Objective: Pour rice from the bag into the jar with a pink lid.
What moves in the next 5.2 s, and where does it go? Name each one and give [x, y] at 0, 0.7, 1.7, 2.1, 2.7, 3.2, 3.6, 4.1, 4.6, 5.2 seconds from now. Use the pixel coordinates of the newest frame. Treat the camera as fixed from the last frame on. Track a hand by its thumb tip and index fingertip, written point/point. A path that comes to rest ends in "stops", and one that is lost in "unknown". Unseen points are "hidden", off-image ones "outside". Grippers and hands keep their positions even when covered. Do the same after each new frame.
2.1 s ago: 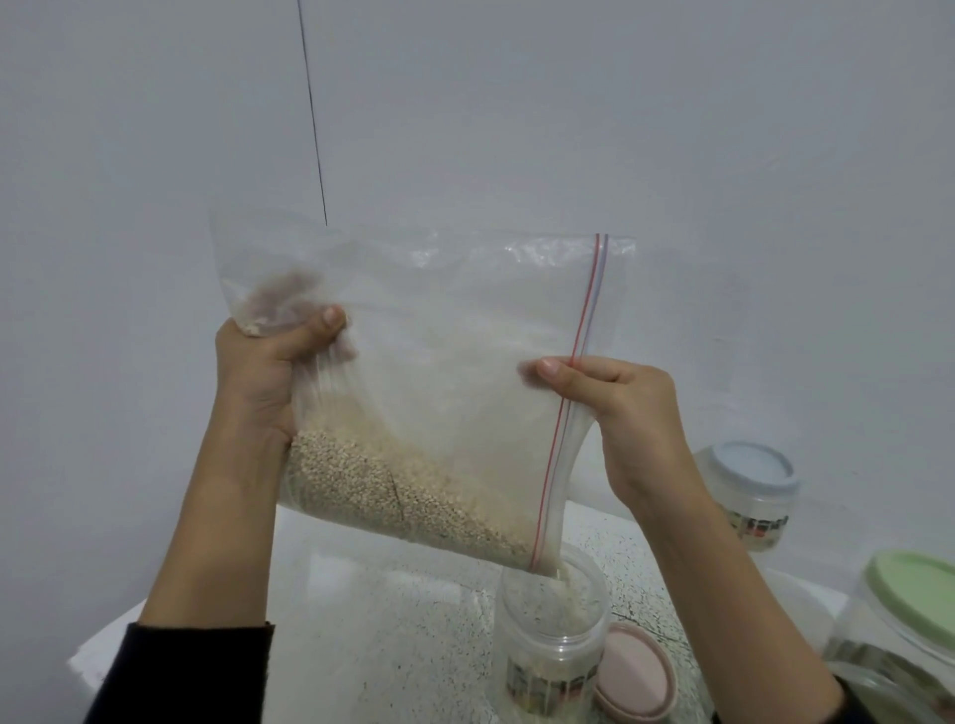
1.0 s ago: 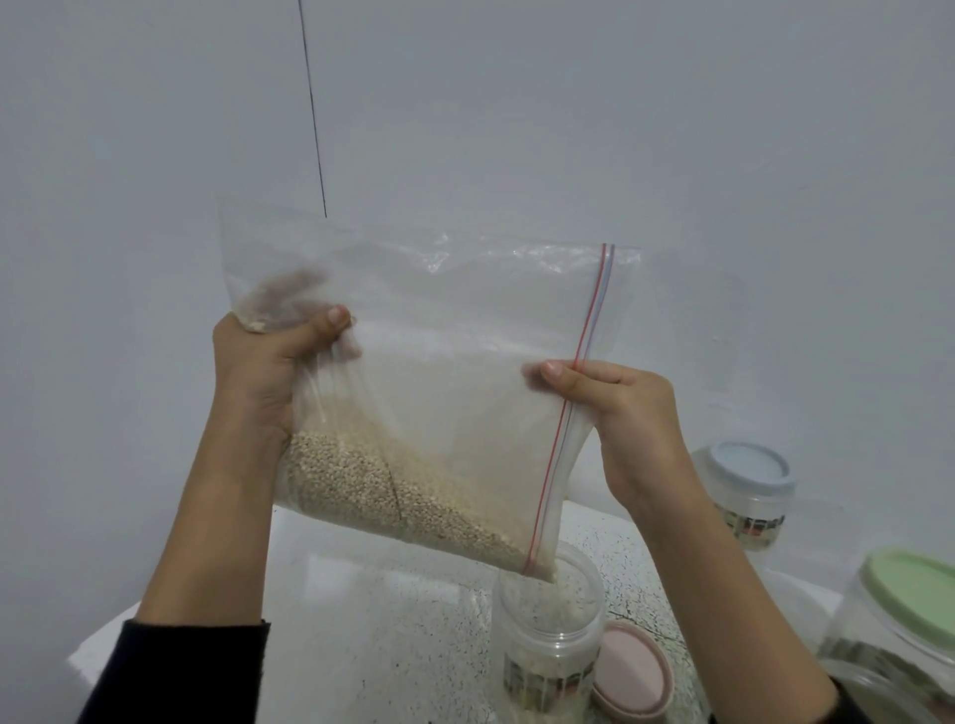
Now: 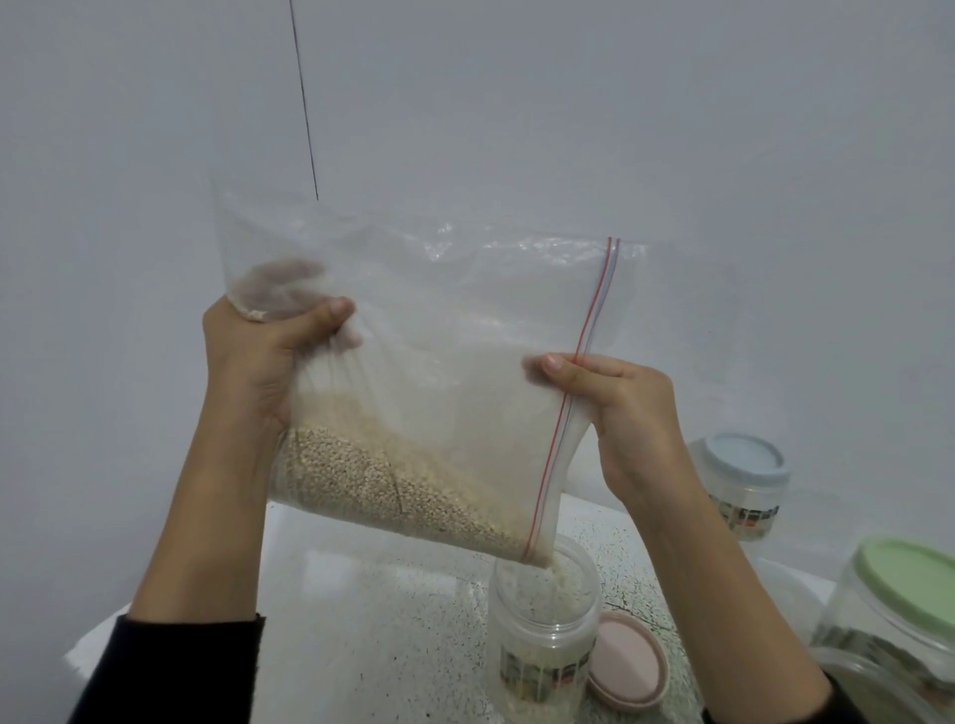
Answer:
left hand: [351, 303]/[325, 269] [341, 288]/[312, 253] [339, 291]/[311, 252] [343, 293]/[315, 254] [352, 293]/[325, 258] [349, 300]/[328, 265] [349, 299]/[324, 264] [351, 295]/[325, 261] [347, 304]/[322, 268] [353, 306]/[332, 271]

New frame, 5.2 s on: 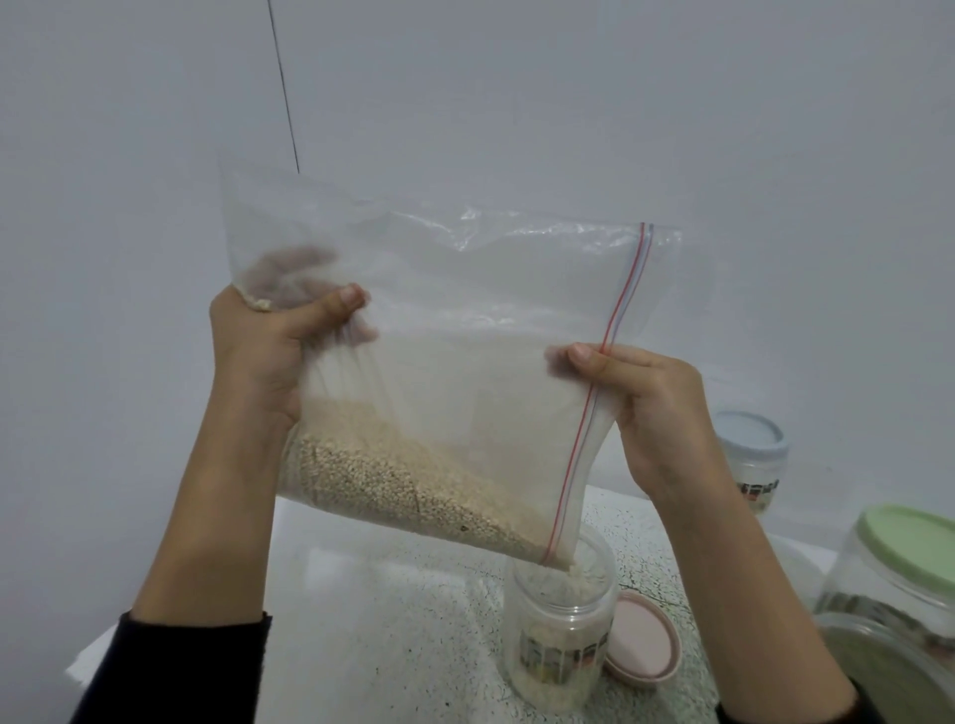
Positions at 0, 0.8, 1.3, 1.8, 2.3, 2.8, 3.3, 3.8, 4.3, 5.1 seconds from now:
clear zip bag of rice: [445, 373] [445, 384] [445, 374] [433, 368] [433, 373] [427, 380] [438, 380] [434, 377] [425, 375] [433, 377]
right hand: [575, 355]/[559, 348] [574, 353]/[559, 349] [570, 347]/[556, 343] [558, 341]/[545, 339] [559, 347]/[546, 346] [561, 357]/[542, 354] [575, 357]/[558, 352] [567, 353]/[553, 349] [558, 353]/[542, 351] [572, 361]/[551, 358]

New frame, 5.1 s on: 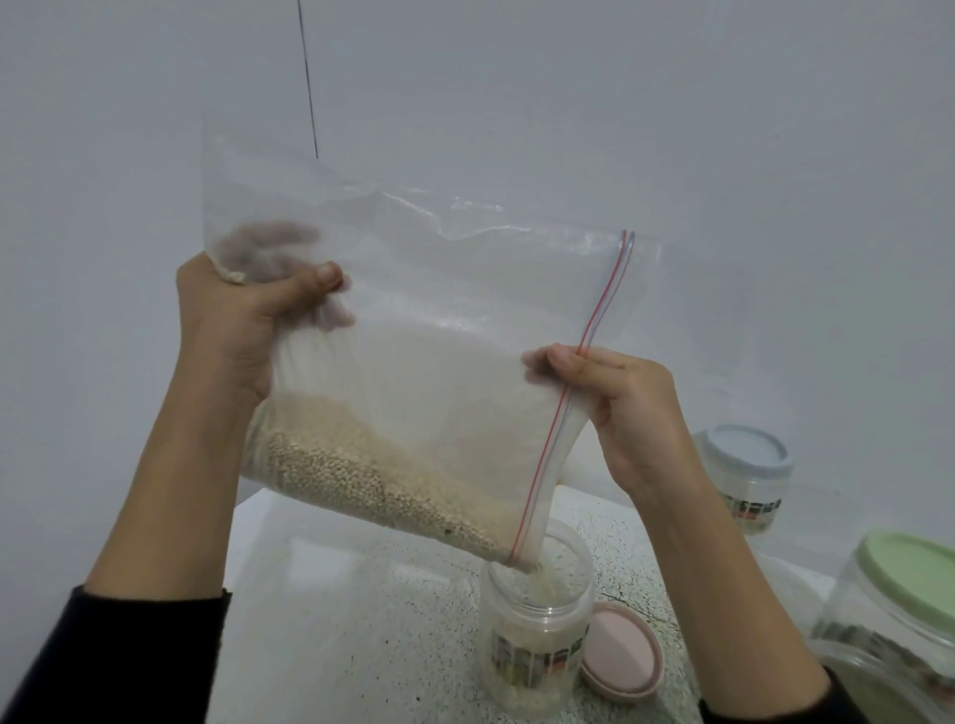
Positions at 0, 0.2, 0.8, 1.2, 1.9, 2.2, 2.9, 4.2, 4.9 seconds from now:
clear zip bag of rice: [413, 363] [417, 365] [423, 365] [422, 363] [434, 362] [430, 368] [434, 366] stops
left hand: [339, 267]/[318, 238] [341, 268]/[323, 238] [347, 277]/[329, 248] [346, 279]/[328, 251] [360, 274]/[341, 246] [359, 279]/[341, 252] [365, 273]/[346, 246] [366, 279]/[351, 252] [374, 271]/[353, 245]
right hand: [554, 354]/[536, 352] [554, 354]/[539, 352] [556, 351]/[544, 348] [553, 349]/[545, 344] [561, 349]/[547, 347] [560, 353]/[546, 351] [565, 357]/[550, 355] [567, 364]/[552, 362] [568, 356]/[556, 352]

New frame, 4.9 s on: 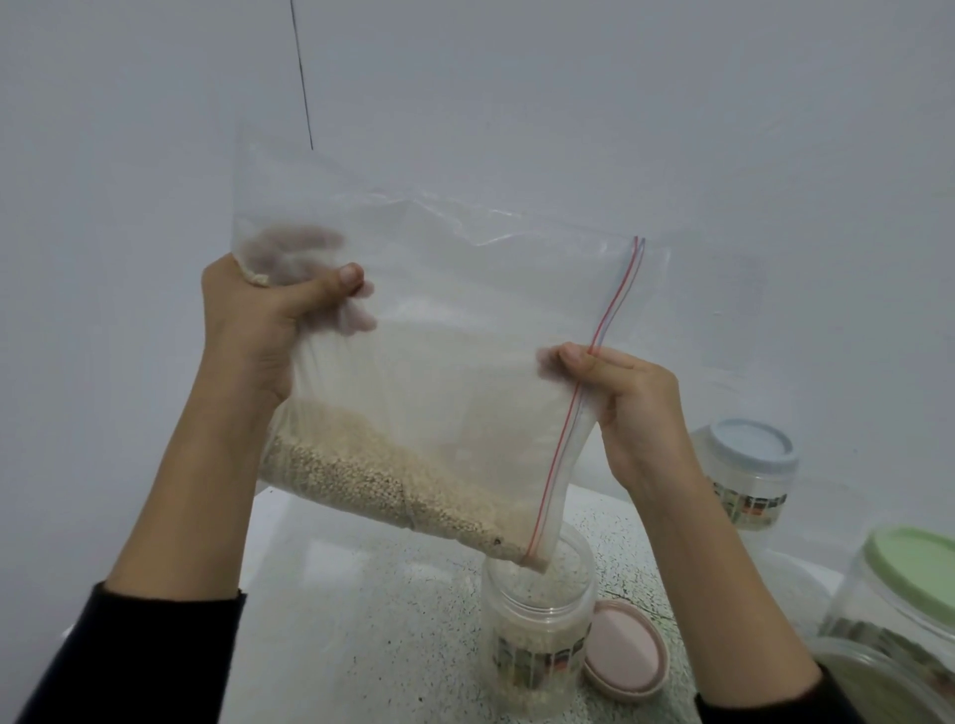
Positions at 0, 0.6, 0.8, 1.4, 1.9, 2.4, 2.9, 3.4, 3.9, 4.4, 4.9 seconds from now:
clear zip bag of rice: [433, 366] [434, 364] [433, 363] [420, 358] [416, 356] [419, 358] [419, 353] [416, 358] [415, 370] [410, 370] [408, 382]
left hand: [363, 270]/[342, 243] [365, 266]/[344, 240] [362, 266]/[341, 240] [349, 258]/[330, 232] [347, 252]/[327, 227] [352, 253]/[331, 227] [347, 243]/[327, 220] [340, 249]/[326, 230] [292, 214]/[314, 242] [297, 221]/[306, 235] [320, 230]/[327, 246]
right hand: [564, 353]/[553, 348] [564, 349]/[553, 347] [562, 351]/[551, 348] [560, 350]/[545, 350] [555, 347]/[541, 347] [555, 351]/[541, 350] [552, 346]/[539, 342] [552, 348]/[539, 345] [547, 357]/[534, 352] [544, 355]/[540, 343] [507, 314]/[539, 282]

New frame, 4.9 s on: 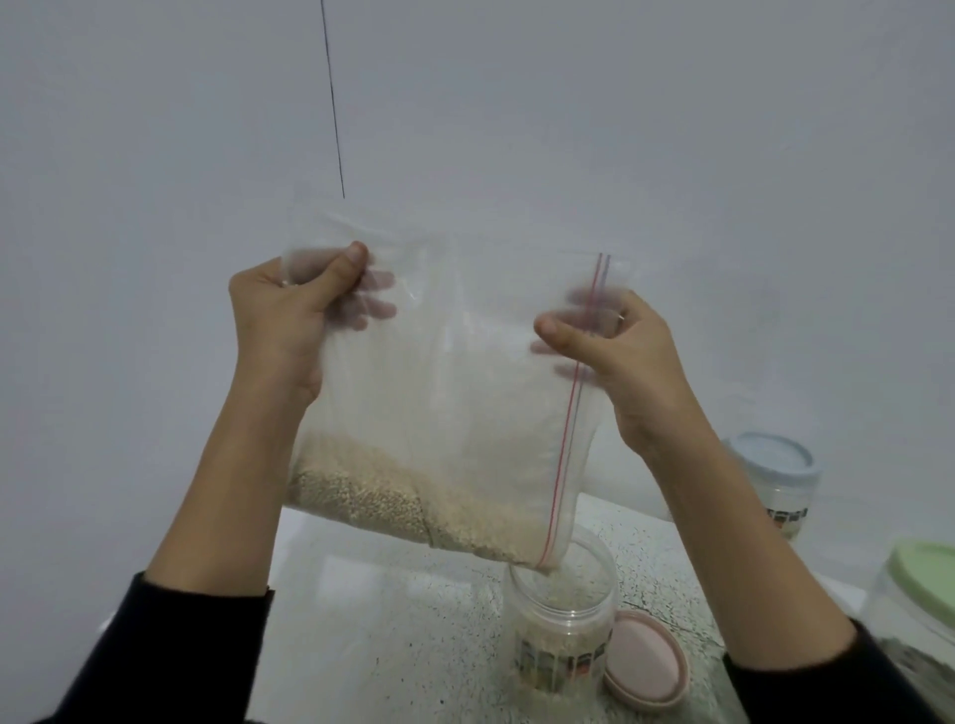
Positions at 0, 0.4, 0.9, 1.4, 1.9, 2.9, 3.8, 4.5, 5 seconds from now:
clear zip bag of rice: [440, 388] [427, 399] [422, 414] [407, 419] [400, 421] [411, 423] [430, 408] [461, 385] [460, 379]
left hand: [362, 246]/[367, 261] [384, 247]/[388, 263] [413, 269]/[412, 276] [400, 285]/[392, 286] [364, 274]/[351, 273] [335, 505]/[372, 449] [354, 457]/[374, 438] [323, 447]/[340, 432] [319, 444]/[338, 427]
right hand: [536, 325]/[564, 296] [436, 314]/[468, 303] [373, 319]/[409, 330] [369, 325]/[398, 335] [377, 331]/[389, 332] [393, 332]/[404, 331] [497, 335]/[485, 329] [623, 327]/[609, 328] [627, 314]/[610, 319]

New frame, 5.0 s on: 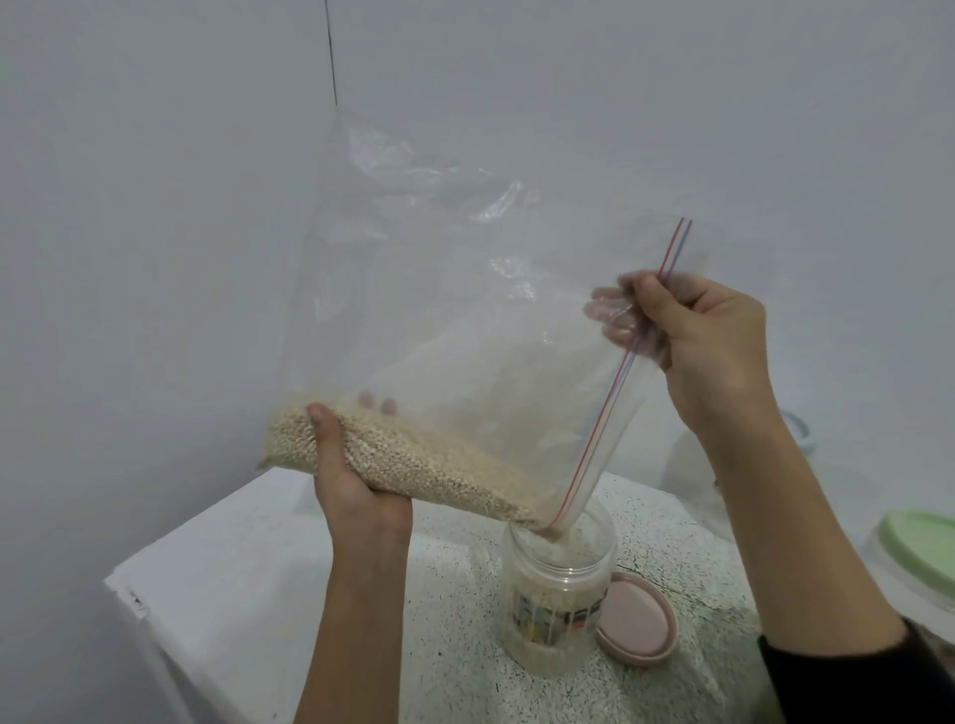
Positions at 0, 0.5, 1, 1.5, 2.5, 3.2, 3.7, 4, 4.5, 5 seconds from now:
clear zip bag of rice: [466, 340] [476, 340] [481, 338] [478, 332] [465, 320] [458, 325] [467, 334] [475, 324] [463, 322] [469, 327]
left hand: [322, 403]/[340, 389] [334, 404]/[355, 390] [330, 398]/[360, 386] [320, 392]/[356, 378] [304, 370]/[338, 362] [292, 376]/[324, 371] [304, 383]/[336, 378] [315, 372]/[343, 371] [305, 367]/[335, 364] [310, 373]/[339, 375]
right hand: [638, 277]/[620, 281] [641, 275]/[626, 281] [651, 269]/[636, 276] [655, 271]/[641, 274] [653, 275]/[635, 277] [649, 277]/[630, 280] [653, 279]/[638, 283] stops

